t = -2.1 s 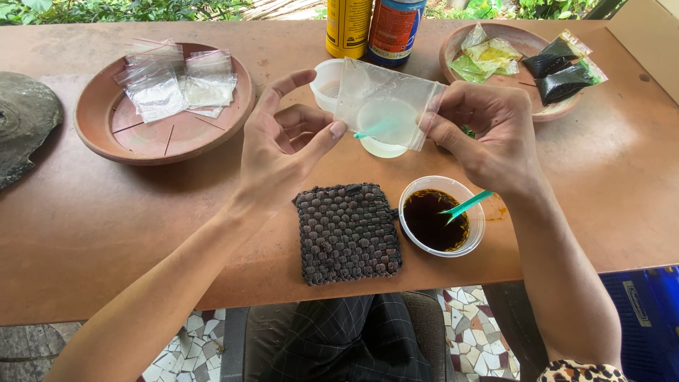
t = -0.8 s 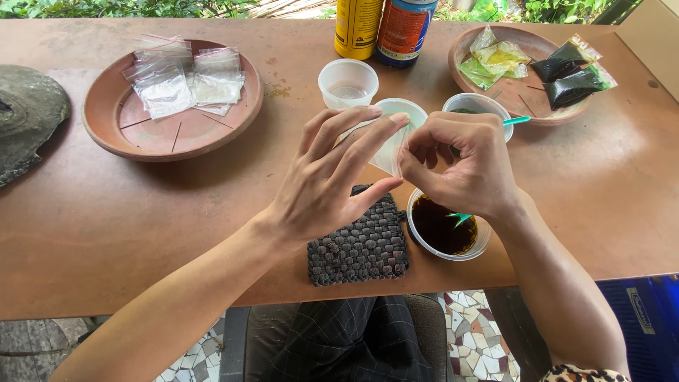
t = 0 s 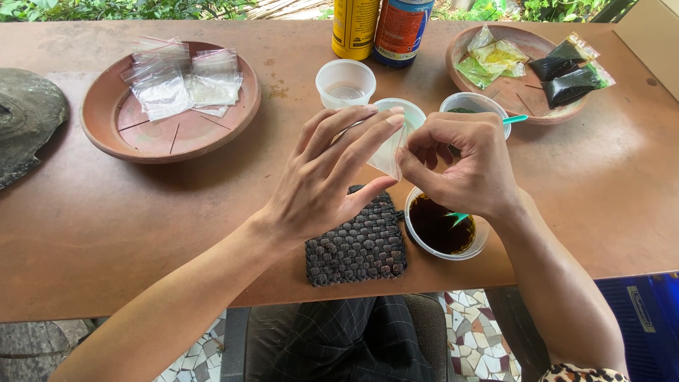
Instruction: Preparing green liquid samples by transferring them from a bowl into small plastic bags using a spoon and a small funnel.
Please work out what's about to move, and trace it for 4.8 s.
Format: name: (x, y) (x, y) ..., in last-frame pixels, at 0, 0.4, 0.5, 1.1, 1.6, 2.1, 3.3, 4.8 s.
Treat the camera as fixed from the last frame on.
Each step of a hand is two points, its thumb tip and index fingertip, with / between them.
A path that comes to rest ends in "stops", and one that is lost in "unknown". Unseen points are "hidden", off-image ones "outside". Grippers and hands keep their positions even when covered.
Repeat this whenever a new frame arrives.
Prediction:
small clear plastic zip bag: (384, 149) (384, 150) (384, 149) (382, 154) (360, 136) (352, 145) (348, 147) (350, 126)
left hand: (399, 177)/(393, 126) (397, 175)/(393, 129) (398, 175)/(393, 129) (395, 168)/(390, 131) (371, 142)/(342, 91) (365, 135)/(333, 83) (354, 130)/(328, 84) (348, 119)/(337, 111)
right hand: (399, 149)/(409, 163) (397, 148)/(407, 162) (397, 147)/(406, 162) (396, 144)/(408, 158) (399, 136)/(413, 153) (399, 137)/(412, 152) (399, 133)/(415, 152) (372, 196)/(389, 173)

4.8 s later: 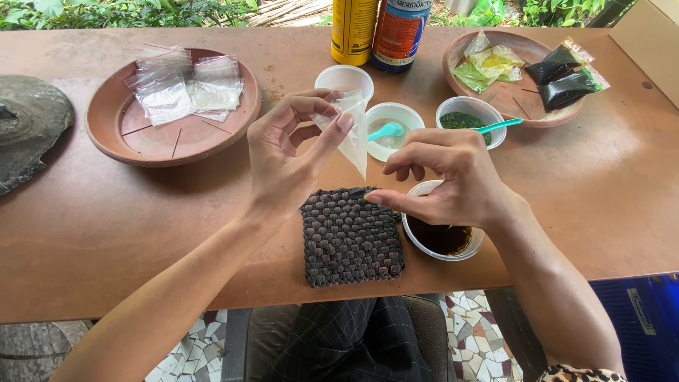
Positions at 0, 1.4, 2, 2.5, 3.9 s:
left hand: (347, 123)/(336, 115) (345, 122)/(341, 116) (332, 112)/(325, 105) (334, 112)/(329, 113) (371, 153)/(344, 105)
right hand: (370, 198)/(387, 175) (377, 171)/(385, 172) (381, 167)/(385, 148) (388, 160)/(387, 151) (421, 119)/(422, 123)

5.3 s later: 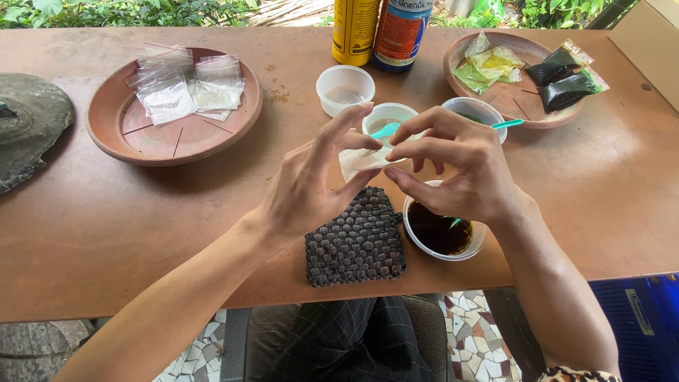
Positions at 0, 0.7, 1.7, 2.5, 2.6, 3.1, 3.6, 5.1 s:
small clear plastic zip bag: (366, 158) (368, 158) (378, 160) (375, 172) (375, 173) (368, 162) (368, 155) (373, 182)
green plastic soup spoon: (455, 222) (455, 222) (455, 222) (455, 222) (455, 222) (455, 222) (455, 222) (462, 207)
left hand: (381, 172)/(363, 111) (382, 187)/(375, 120) (379, 200)/(358, 84) (378, 189)/(367, 97) (378, 188)/(369, 99) (381, 183)/(361, 88) (380, 174)/(351, 91) (384, 203)/(383, 150)
right hand: (388, 171)/(389, 161) (388, 166)/(385, 160) (398, 156)/(395, 155) (394, 170)/(387, 171) (393, 169)/(387, 170) (392, 168)/(389, 165) (407, 145)/(413, 124) (466, 194)/(471, 215)

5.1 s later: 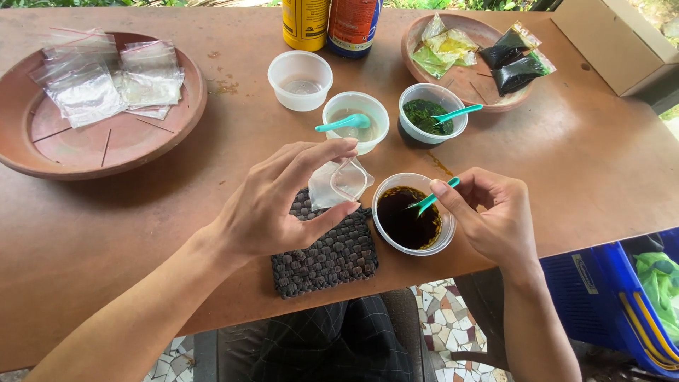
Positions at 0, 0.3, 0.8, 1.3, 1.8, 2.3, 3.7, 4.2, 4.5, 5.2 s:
small clear plastic zip bag: (339, 184) (341, 183) (343, 186) (338, 194) (339, 197) (341, 197) (360, 218) (357, 216) (366, 218) (350, 211)
green plastic soup spoon: (431, 198) (430, 193) (433, 197) (444, 188) (439, 195) (433, 195) (417, 175) (400, 194) (422, 175) (450, 188)
left hand: (354, 205)/(349, 148) (354, 206)/(351, 151) (357, 211)/(352, 153) (358, 215)/(356, 159) (360, 216)/(356, 161) (361, 217)/(357, 159) (378, 233)/(366, 141) (374, 231)/(362, 137) (373, 236)/(365, 139) (360, 222)/(342, 119)
right hand: (434, 185)/(440, 206) (433, 179)/(440, 195) (449, 183)/(463, 196) (481, 163)/(482, 181) (470, 166)/(472, 190) (460, 163)/(463, 187) (451, 132)/(453, 161) (426, 188)/(434, 189) (476, 146)/(468, 171) (502, 164)/(488, 187)

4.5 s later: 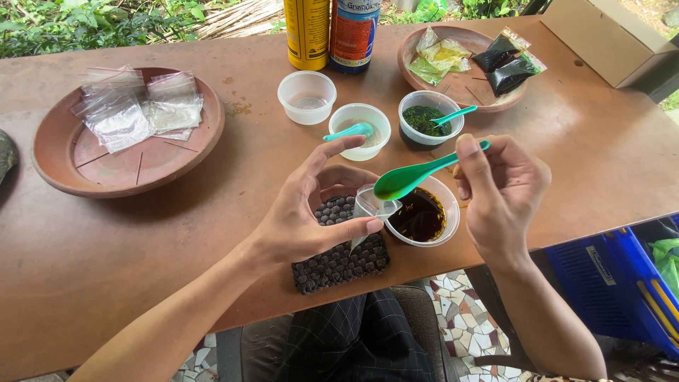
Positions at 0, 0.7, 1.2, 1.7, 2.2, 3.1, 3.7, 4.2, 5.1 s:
small clear plastic zip bag: (370, 211) (356, 206) (357, 209) (354, 221) (365, 219) (372, 219) (371, 222) (374, 219) (374, 217)
green plastic soup spoon: (420, 171) (449, 183) (452, 176) (462, 178) (442, 195) (438, 198) (438, 195) (431, 200) (429, 197)
left hand: (378, 226)/(365, 142) (365, 215)/(344, 126) (367, 222)/(342, 126) (361, 232)/(338, 135) (373, 231)/(359, 140) (379, 234)/(362, 155) (377, 245)/(372, 156) (381, 241)/(386, 175) (383, 241)/(382, 191)
right hand: (466, 141)/(462, 165) (496, 158)/(485, 180) (497, 159)/(484, 183) (510, 159)/(502, 183) (484, 167)/(479, 193) (475, 162)/(472, 187) (474, 163)/(467, 186) (460, 164)/(454, 186) (455, 161)/(450, 186)

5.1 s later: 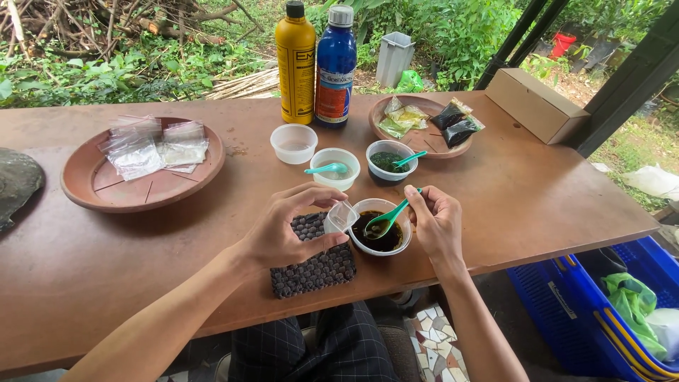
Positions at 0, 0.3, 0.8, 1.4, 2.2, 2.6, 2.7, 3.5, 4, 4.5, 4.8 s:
small clear plastic zip bag: (339, 219) (340, 219) (341, 226) (344, 234) (344, 234) (345, 232) (345, 231) (341, 217) stops
green plastic soup spoon: (390, 216) (390, 213) (393, 207) (392, 198) (365, 211) (387, 189) (395, 186) (396, 209) (391, 207) (388, 212) (395, 206)
left hand: (346, 238)/(345, 198) (346, 238)/(346, 193) (349, 237)/(347, 184) (356, 245)/(351, 182) (352, 241)/(344, 171) (349, 240)/(341, 169) (348, 240)/(340, 169) (347, 235)/(345, 184) (347, 235)/(347, 194) (348, 230)/(347, 206) (350, 231)/(347, 206)
right hand: (409, 187)/(406, 207) (407, 185)/(405, 204) (409, 180)/(408, 198) (409, 169)/(408, 188) (378, 198)/(377, 206) (423, 166)/(415, 185) (430, 164)/(422, 182) (425, 182)/(418, 201) (419, 186)/(412, 198) (415, 188)/(409, 200) (427, 184)/(418, 196)

